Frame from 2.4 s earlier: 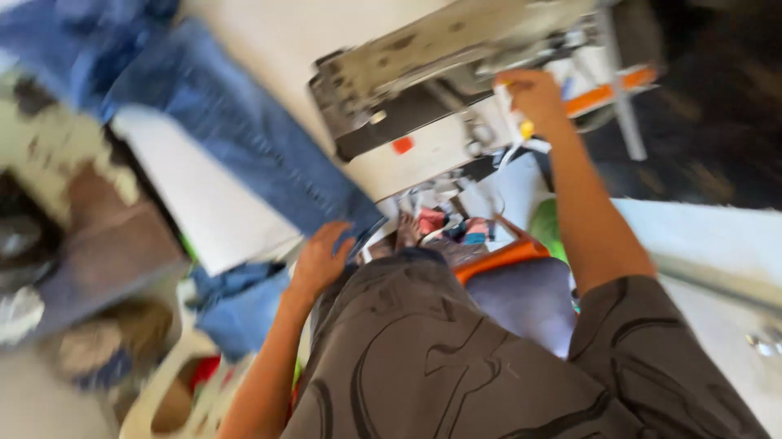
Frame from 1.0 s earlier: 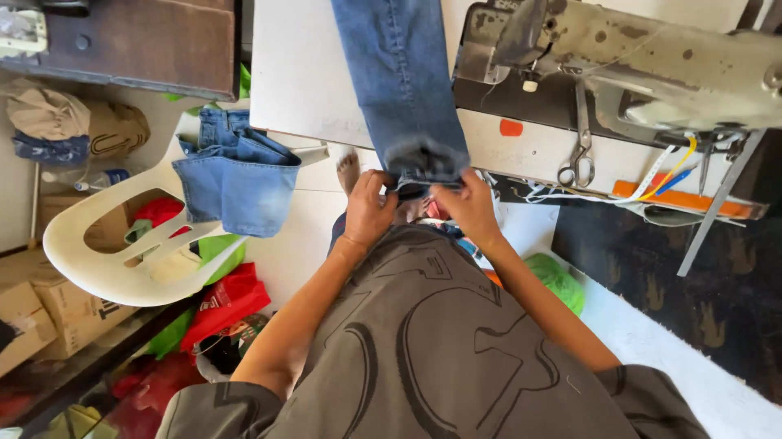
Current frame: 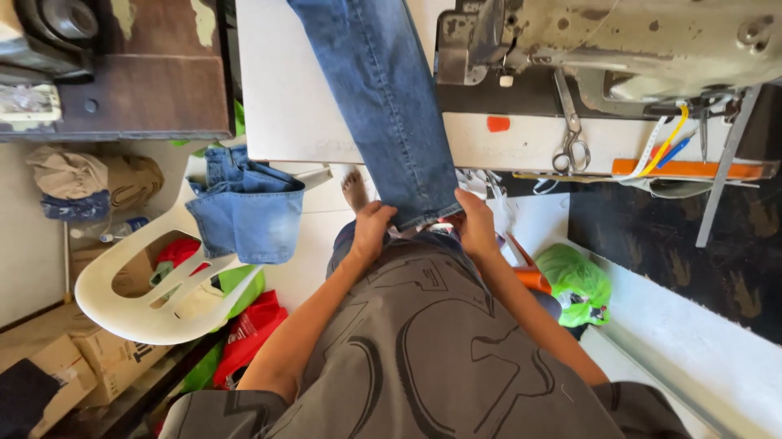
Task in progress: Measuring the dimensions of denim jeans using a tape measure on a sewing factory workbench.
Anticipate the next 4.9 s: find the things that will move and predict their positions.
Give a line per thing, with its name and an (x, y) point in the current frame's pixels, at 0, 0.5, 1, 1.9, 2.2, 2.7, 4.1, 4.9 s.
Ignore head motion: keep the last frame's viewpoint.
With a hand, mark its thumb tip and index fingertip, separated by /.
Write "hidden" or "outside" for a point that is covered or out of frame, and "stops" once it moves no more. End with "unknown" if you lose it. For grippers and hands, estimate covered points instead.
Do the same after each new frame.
dark blue distressed jeans: (385, 98) (376, 96) (358, 69) (206, 42) (213, 46) (215, 40) (237, 34) (254, 22)
left hand: (396, 209)/(394, 211) (362, 102)/(360, 91) outside (255, 70)/(205, 18) (309, 76)/(294, 36) (309, 92)/(308, 92) (317, 81)/(305, 33) (318, 81)/(307, 32)
right hand: (457, 186)/(459, 188) (485, 296)/(496, 290) (298, 285)/(270, 257) (393, 84)/(422, 37) (328, 92)/(347, 51) (417, 124)/(426, 119) (429, 70)/(440, 77) (398, 85)/(402, 70)

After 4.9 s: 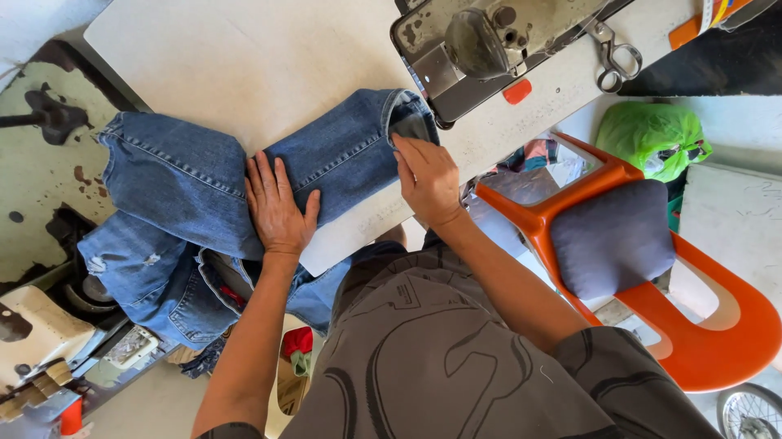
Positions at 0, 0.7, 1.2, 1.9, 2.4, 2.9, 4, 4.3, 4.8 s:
dark blue distressed jeans: (238, 201) (244, 208) (239, 201) (228, 203) (216, 207) (236, 226) (242, 223) (228, 227) (221, 229)
left hand: (318, 188)/(278, 158) (373, 151)/(374, 142) (308, 175)/(282, 146) (304, 184)/(279, 158) (227, 193)/(222, 203) (394, 144)/(389, 129) (416, 76)/(397, 80) (403, 84)/(385, 85) (298, 136)/(281, 129)
right hand: (396, 154)/(391, 139) (379, 172)/(379, 155) (430, 118)/(435, 119) (383, 138)/(404, 84) (403, 163)/(408, 129) (428, 154)/(428, 146) (442, 146)/(451, 143) (395, 144)/(393, 116) (390, 142)/(390, 98)

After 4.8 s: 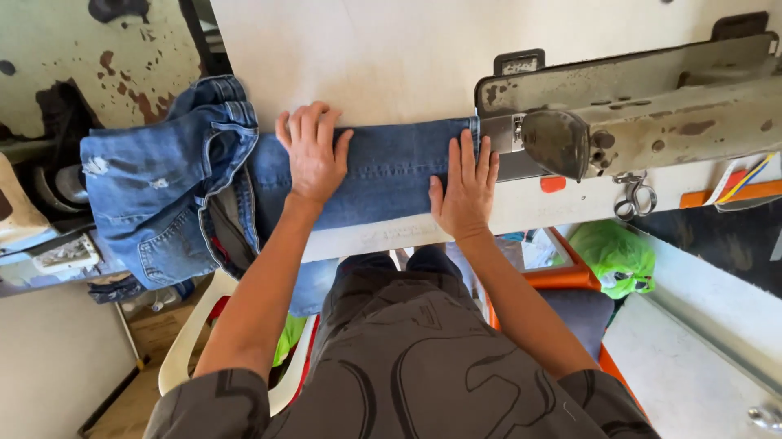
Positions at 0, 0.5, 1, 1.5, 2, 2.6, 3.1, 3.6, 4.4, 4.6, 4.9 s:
dark blue distressed jeans: (238, 183) (242, 180) (265, 190) (285, 190) (293, 179) (288, 184) (268, 189) (245, 196) stops
metal tailor's scissors: (633, 195) (633, 195) (633, 195) (633, 195) (633, 195) (633, 195) (640, 189) (631, 192) (445, 263) (442, 253) (441, 255)
left hand: (353, 130)/(342, 116) (346, 173)/(329, 138) (462, 138)/(459, 119) (478, 131)/(470, 134) (481, 126)/(475, 123) (486, 157)/(496, 130) (492, 165)/(494, 127) (419, 192)/(414, 153) (425, 205)/(416, 155) stops
right hand: (433, 174)/(452, 137) (391, 172)/(406, 130) (479, 215)/(489, 204) (481, 215)/(483, 216) (472, 206)/(481, 203) (473, 207)/(481, 206) (621, 223)/(635, 194) (628, 216)/(642, 189) (429, 297)/(437, 286) (425, 280)/(431, 264) (423, 280)/(431, 263)

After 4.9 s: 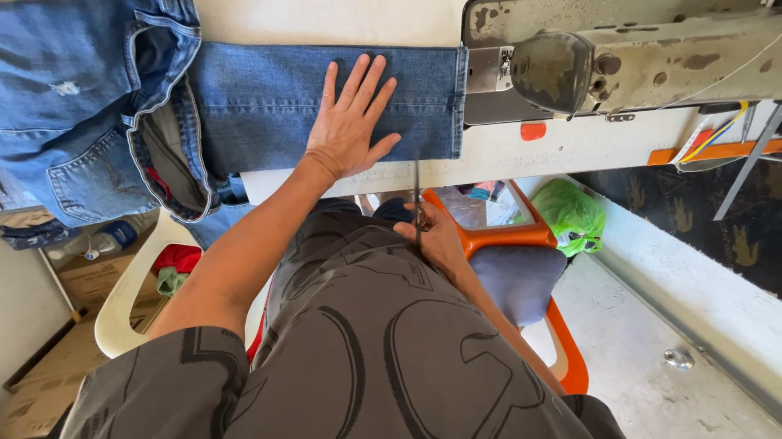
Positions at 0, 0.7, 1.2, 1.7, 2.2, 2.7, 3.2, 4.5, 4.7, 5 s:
dark blue distressed jeans: (189, 112) (189, 116) (187, 115) (190, 110) (189, 112) (187, 111) (189, 112) (174, 96) (174, 104) (174, 95)
metal tailor's scissors: (417, 198) (416, 182) (416, 180) (416, 181) (416, 182) (415, 164) (416, 154) (411, 99) (418, 115) (413, 84)
left hand: (404, 135)/(397, 77) (403, 136)/(397, 76) (400, 113)/(394, 76) (402, 106)/(402, 60) (399, 107)/(400, 61) (399, 102)/(401, 57) (399, 104)/(402, 57) (400, 99)/(400, 52) stops
right hand: (397, 222)/(405, 206) (392, 212)/(400, 200) (394, 212)/(402, 206) (395, 212)/(401, 200) (391, 212)/(403, 214) (390, 193)/(402, 195) (391, 179)/(403, 184) (380, 142)/(402, 146) (386, 153)/(404, 160) (381, 130)/(403, 143)

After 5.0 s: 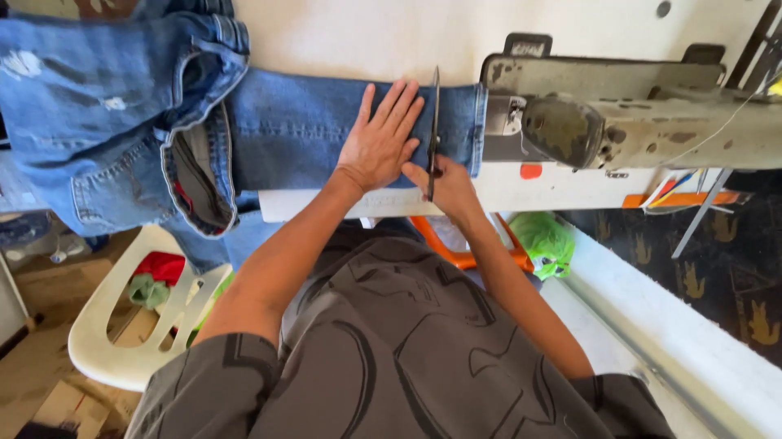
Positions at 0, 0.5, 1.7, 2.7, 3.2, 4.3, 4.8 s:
dark blue distressed jeans: (214, 128) (219, 130) (232, 139) (298, 173) (319, 181) (488, 296) (494, 300)
light blue jeans: (230, 241) (230, 241) (230, 241) (230, 241) (230, 241) (230, 241) (214, 247)
metal tailor's scissors: (435, 137) (440, 138) (597, 203) stops
left hand: (420, 145)/(424, 104) (420, 147)/(424, 107) (276, 151)/(213, 117) (281, 199)/(252, 173) (298, 244)/(285, 221) (281, 333)/(276, 325) (221, 211)/(202, 204)
right hand: (402, 173)/(419, 185) (403, 167)/(423, 183) (491, 176)/(526, 153) (445, 172)/(468, 161) (376, 230)/(391, 211) (486, 332)/(492, 318) unknown

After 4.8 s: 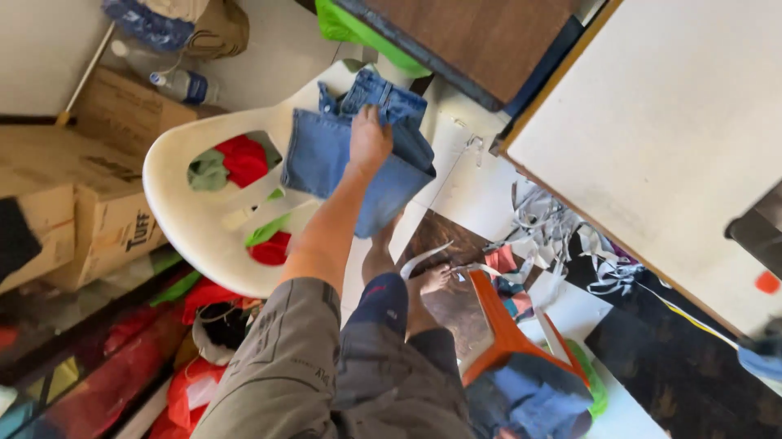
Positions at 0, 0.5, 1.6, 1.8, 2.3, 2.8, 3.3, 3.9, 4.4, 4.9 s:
light blue jeans: (360, 152) (379, 156) outside outside outside outside outside outside outside outside
left hand: (386, 126)/(377, 107) (382, 128)/(395, 122) outside outside (663, 368)/(669, 350) outside outside outside (760, 361)/outside outside

